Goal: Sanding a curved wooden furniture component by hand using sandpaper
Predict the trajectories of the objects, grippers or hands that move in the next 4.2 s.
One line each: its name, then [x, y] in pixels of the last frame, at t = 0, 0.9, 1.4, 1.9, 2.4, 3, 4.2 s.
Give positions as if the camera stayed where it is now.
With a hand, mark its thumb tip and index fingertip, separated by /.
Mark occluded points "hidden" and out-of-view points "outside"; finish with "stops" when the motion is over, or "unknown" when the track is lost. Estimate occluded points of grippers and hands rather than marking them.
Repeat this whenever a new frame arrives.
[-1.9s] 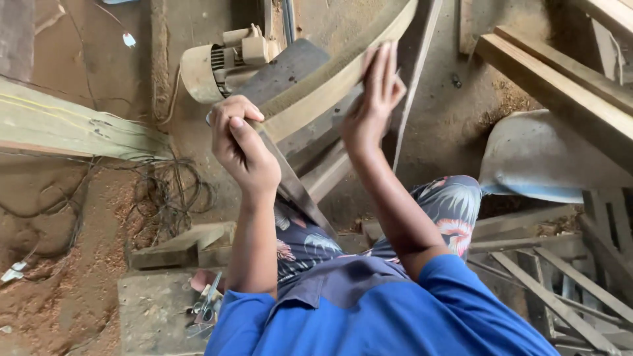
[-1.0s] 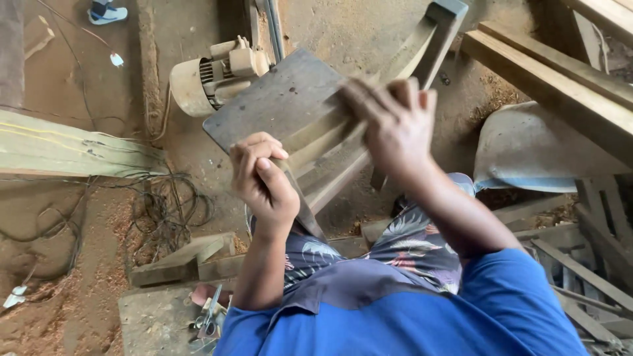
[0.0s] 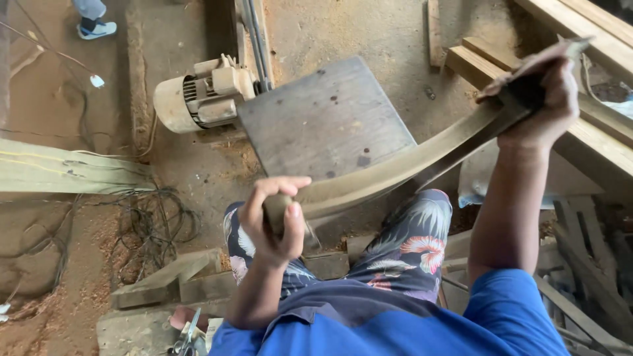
curved wooden chair-back frame: [405, 170] [301, 177] [320, 180] [318, 175] [319, 179] [313, 174] [306, 173]
reddish-brown sandpaper block: [532, 63] [432, 198] [260, 122] [271, 117] [262, 113] [259, 116] [307, 162]
left hand: [294, 202]/[290, 190] [204, 102]/[224, 110] [207, 106]/[230, 104] [203, 101]/[229, 99] [202, 112]/[225, 109] [201, 110]/[225, 106] [183, 103]/[209, 101]
right hand: [572, 60]/[536, 65] [423, 194]/[406, 197] [261, 137]/[267, 128] [265, 131]/[275, 130] [257, 126]/[269, 133] [254, 131]/[271, 137] [311, 176]/[321, 172]

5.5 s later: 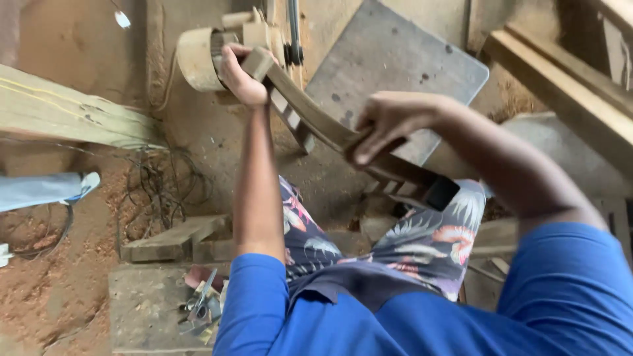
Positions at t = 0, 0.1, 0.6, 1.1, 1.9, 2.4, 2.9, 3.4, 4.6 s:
curved wooden chair-back frame: [336, 138] [341, 141] [332, 135] [332, 128] [335, 129] [335, 126] [329, 123] [327, 107] [316, 98]
reddish-brown sandpaper block: [370, 144] [334, 117] [354, 148] [345, 130] [339, 133] [360, 132] [420, 115] [425, 143] [413, 132]
left hand: [224, 48]/[246, 46] [223, 48]/[246, 47] [216, 47]/[245, 48] [222, 40]/[250, 47] [237, 43]/[256, 47] [229, 39]/[252, 45] [243, 25]/[244, 32] [342, 90]/[344, 91] [317, 74]/[314, 88]
right hand: [364, 157]/[374, 144] [329, 135]/[338, 129] [355, 161]/[372, 152] [344, 138]/[361, 129] [338, 128]/[349, 113] [353, 145]/[365, 114] [418, 135]/[418, 114] [410, 140]/[424, 130] [395, 140]/[405, 150]

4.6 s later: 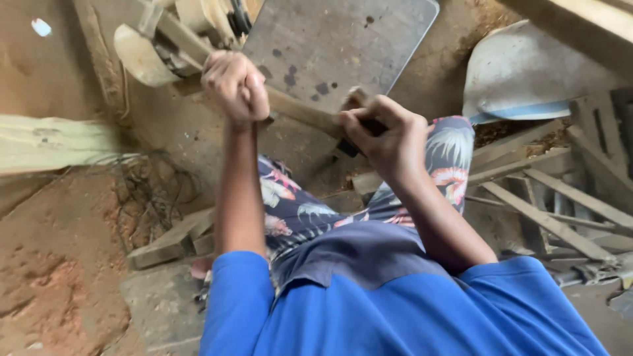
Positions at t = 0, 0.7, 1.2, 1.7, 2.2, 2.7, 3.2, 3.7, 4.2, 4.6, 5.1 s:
curved wooden chair-back frame: [262, 101] [264, 113] [265, 121] [264, 119] [259, 128] [259, 123] [252, 121] [250, 119] [245, 123] [253, 130] [257, 125]
reddish-brown sandpaper block: [363, 113] [379, 146] [361, 123] [370, 155] [352, 142] [355, 145] [335, 160] [324, 172] [363, 107] [334, 126] [346, 130]
left hand: [255, 77]/[258, 91] [257, 90]/[260, 101] [260, 94]/[262, 103] [257, 93]/[260, 102] [254, 101]/[259, 108] [257, 99]/[262, 106] [249, 103]/[254, 109] [248, 106]/[255, 110] [245, 104]/[256, 113] [247, 103]/[255, 114] [249, 100]/[257, 113]
right hand: [348, 126]/[360, 133] [359, 141]/[372, 148] [347, 122]/[356, 121] [349, 152]/[356, 149] [339, 150]/[345, 144] [345, 170]/[348, 162] [336, 184]/[339, 174] [328, 191]/[331, 180] [364, 139]/[359, 133] [327, 129]/[335, 129] [335, 135]/[353, 128]

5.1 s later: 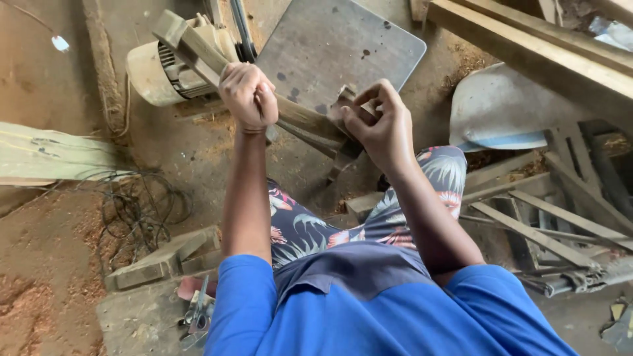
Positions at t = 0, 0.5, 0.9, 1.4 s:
reddish-brown sandpaper block: [353, 111] [363, 136] [364, 127] [352, 107]
right hand: [343, 115]/[360, 109] [353, 130]/[370, 118] [358, 120]/[367, 108] [352, 119]/[343, 112]

